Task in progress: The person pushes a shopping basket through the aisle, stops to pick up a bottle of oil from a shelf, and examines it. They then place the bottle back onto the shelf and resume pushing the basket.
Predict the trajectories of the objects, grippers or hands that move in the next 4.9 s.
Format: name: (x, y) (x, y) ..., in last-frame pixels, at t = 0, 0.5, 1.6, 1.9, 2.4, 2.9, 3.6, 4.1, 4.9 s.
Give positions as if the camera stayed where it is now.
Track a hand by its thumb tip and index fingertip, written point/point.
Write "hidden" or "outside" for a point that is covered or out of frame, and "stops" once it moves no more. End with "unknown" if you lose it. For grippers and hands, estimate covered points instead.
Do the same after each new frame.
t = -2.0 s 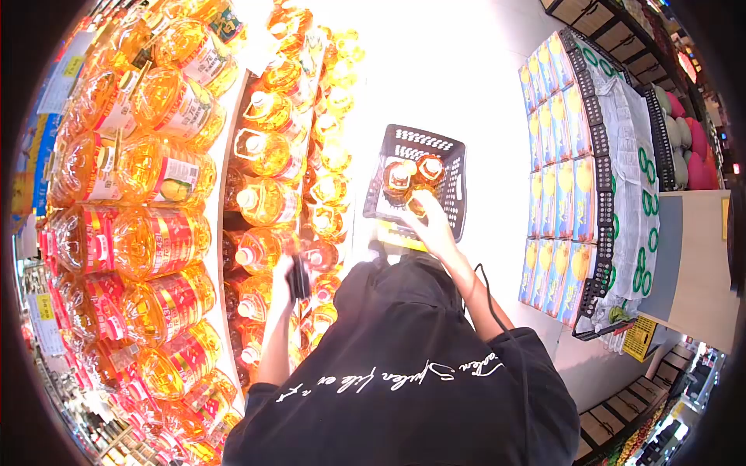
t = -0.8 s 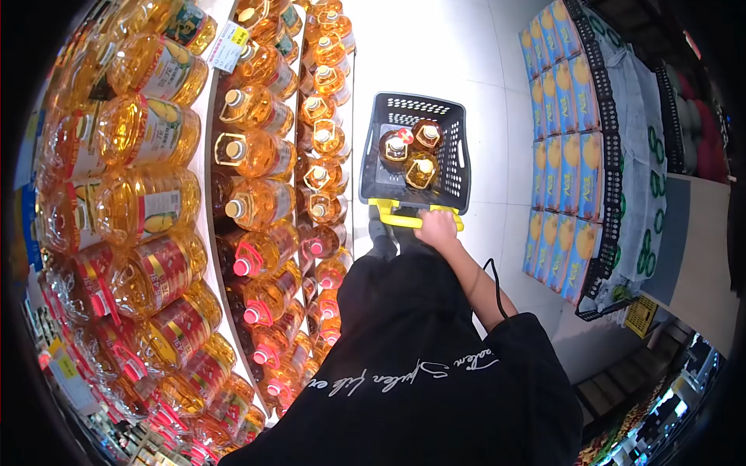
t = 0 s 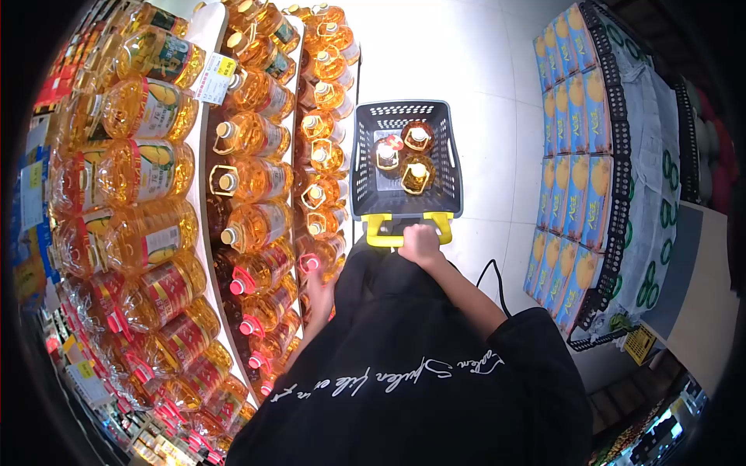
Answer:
black shopping basket with yellow handle: (406, 163) (403, 152) (380, 59) (387, 28) outside outside outside outside outside
left hand: (337, 277)/(323, 268) (402, 239)/(400, 234) (395, 116)/(394, 114) (393, 76)/(391, 76) (393, 31)/(382, 32) outside outside outside outside
right hand: (405, 245)/(409, 239) (426, 242)/(430, 238) (406, 116)/(420, 116) (402, 78)/(412, 77) (408, 32)/(413, 31) outside outside outside outside

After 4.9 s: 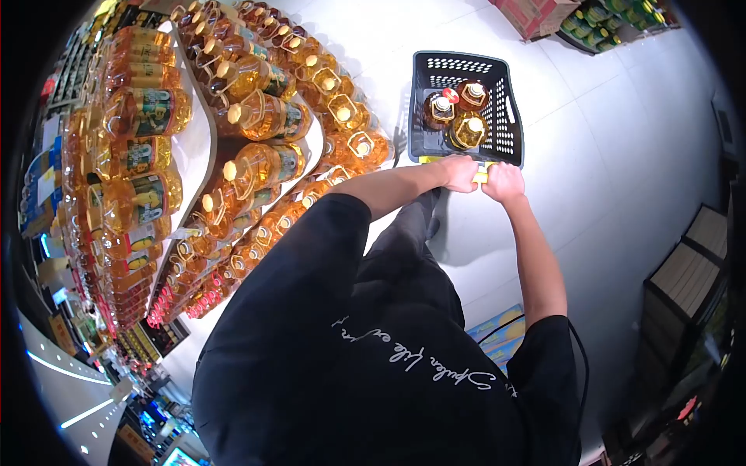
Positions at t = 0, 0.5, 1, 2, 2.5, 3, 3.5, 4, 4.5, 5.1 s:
black shopping basket with yellow handle: (465, 111) (454, 61) (439, 25) outside outside outside outside outside outside outside
left hand: (473, 185)/(464, 180) (481, 130)/(475, 128) (479, 81)/(473, 82) outside outside outside outside outside outside outside
right hand: (490, 179)/(495, 179) (498, 128)/(504, 129) (495, 80)/(502, 80) outside outside outside outside outside outside outside

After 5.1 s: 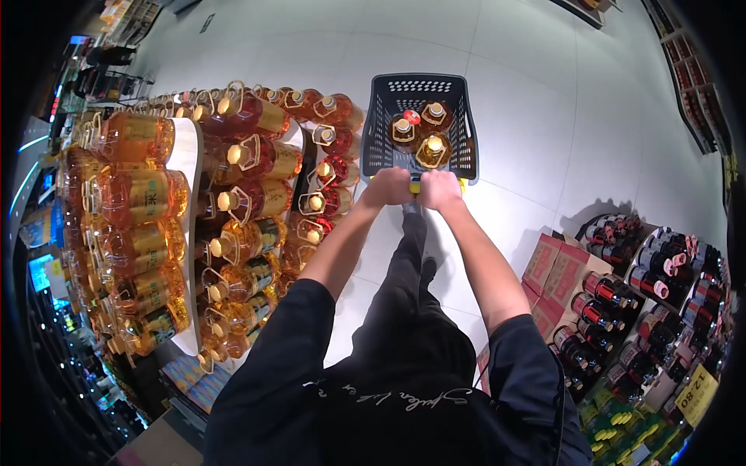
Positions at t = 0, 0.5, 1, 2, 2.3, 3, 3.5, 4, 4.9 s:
black shopping basket with yellow handle: (420, 130) (405, 80) (396, 67) (384, 22) (366, 5) outside outside outside outside
left hand: (413, 192)/(401, 188) (411, 141)/(407, 140) (415, 126)/(411, 126) (417, 64)/(409, 67) (398, 35)/(391, 38) outside outside outside outside/(264, 2)
right hand: (426, 194)/(429, 189) (426, 143)/(438, 141) (428, 127)/(441, 126) (428, 64)/(433, 61) (408, 30)/(413, 29) outside outside outside outside

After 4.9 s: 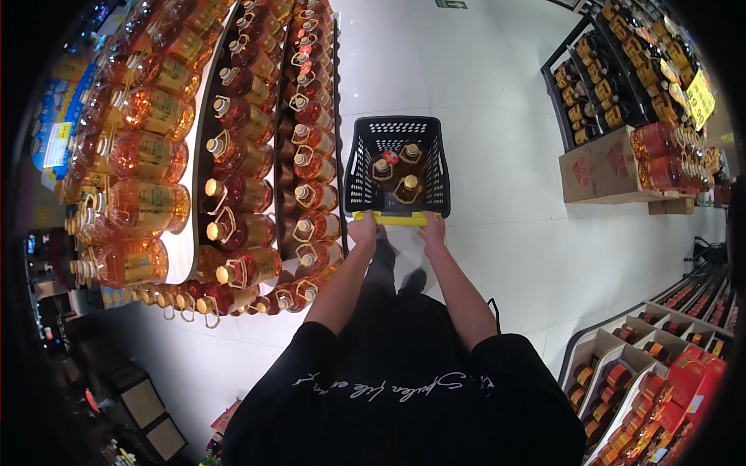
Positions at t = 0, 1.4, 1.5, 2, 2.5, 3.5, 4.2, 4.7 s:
black shopping basket with yellow handle: (396, 169) (390, 73) (395, 66) (402, 42) (394, 21) outside outside outside
left hand: (370, 210)/(371, 219) (375, 103)/(378, 116) (375, 95)/(379, 110) (376, 62)/(377, 80) (377, 41)/(382, 49) (378, 2)/(383, 12) outside outside
right hand: (424, 212)/(431, 212) (425, 110)/(426, 110) (425, 103)/(429, 104) (422, 70)/(432, 73) (421, 42)/(429, 47) (420, 10)/(424, 14) outside outside

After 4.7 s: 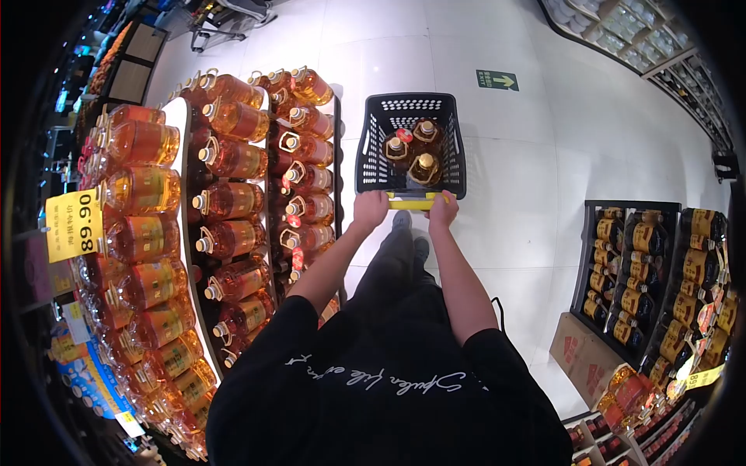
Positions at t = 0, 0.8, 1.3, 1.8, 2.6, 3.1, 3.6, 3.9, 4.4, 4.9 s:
black shopping basket with yellow handle: (410, 148) (396, 102) (390, 102) (404, 100) (421, 182) (438, 208) (442, 212) (435, 228) (428, 281) (420, 342)
left hand: (384, 193)/(380, 203) (382, 149)/(381, 156) (375, 149)/(373, 147) (388, 146)/(389, 150) (454, 217)/(453, 220) (514, 198)/(511, 209) (493, 150)/(494, 169) (472, 159)/(474, 175) (437, 211)/(440, 221) (418, 281)/(422, 287)
right hand: (438, 196)/(442, 190) (437, 155)/(439, 153) (408, 157)/(416, 167) (423, 168)/(431, 162) (473, 214)/(472, 207) (512, 191)/(506, 185) (487, 149)/(478, 150) (457, 155)/(452, 158) (416, 210)/(414, 215) (411, 281)/(397, 292)

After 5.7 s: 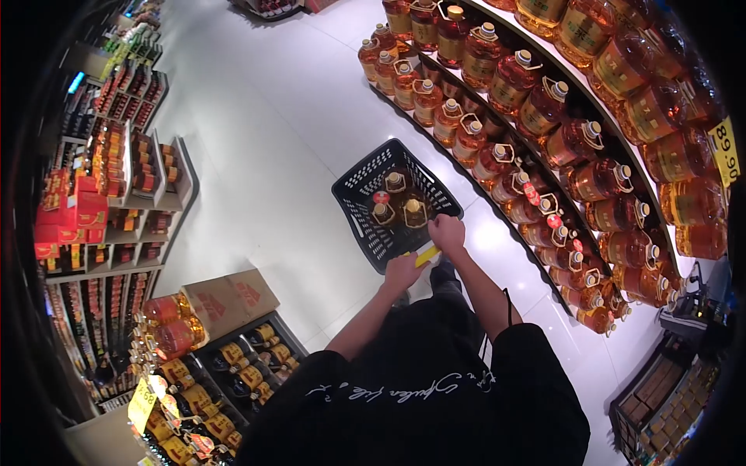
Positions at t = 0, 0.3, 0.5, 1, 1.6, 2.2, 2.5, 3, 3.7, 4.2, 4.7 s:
black shopping basket with yellow handle: (395, 205) (392, 175) (381, 166) (350, 147) (312, 132) (292, 100) (293, 80) (294, 61) (285, 43) (274, 28) (272, 16)
left hand: (429, 262)/(414, 260) (411, 240)/(398, 236) (388, 227)/(364, 228) (356, 189)/(361, 199) (334, 157)/(333, 174) (293, 127)/(297, 135) (280, 114)/(285, 119) (279, 89)/(279, 98) (272, 64)/(268, 73) (270, 40)/(273, 47) (261, 39)/(254, 37)
right hand: (431, 222)/(437, 226) (416, 197)/(421, 203) (402, 180)/(406, 184) (398, 156)/(399, 172) (356, 125)/(358, 134) (324, 103)/(324, 115) (310, 89)/(319, 101) (300, 75)/(309, 86) (295, 54)/(298, 66) (289, 32)/(296, 46) (289, 23)/(289, 30)

